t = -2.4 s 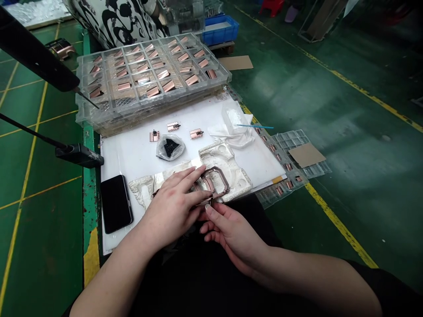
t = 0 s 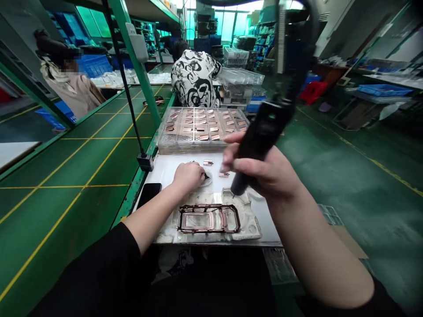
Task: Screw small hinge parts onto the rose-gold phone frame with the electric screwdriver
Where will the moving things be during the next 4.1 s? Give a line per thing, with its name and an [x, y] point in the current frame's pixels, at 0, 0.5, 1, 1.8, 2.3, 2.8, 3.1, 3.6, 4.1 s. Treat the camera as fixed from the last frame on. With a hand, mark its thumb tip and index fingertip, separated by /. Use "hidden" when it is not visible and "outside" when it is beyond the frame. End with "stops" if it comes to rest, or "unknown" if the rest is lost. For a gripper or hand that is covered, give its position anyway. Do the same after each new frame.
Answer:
black electric screwdriver: [260, 141] [271, 169] [285, 209] [264, 175] [251, 165] [256, 167] [252, 168] [257, 170] [310, 194]
left hand: [207, 175]/[204, 178] [232, 237]/[233, 238] [225, 229]/[231, 230] [213, 208]/[215, 209] [214, 208]/[217, 207] [209, 210]/[215, 209] [210, 209]/[215, 209] [216, 206]/[213, 208] [204, 177]/[200, 180]

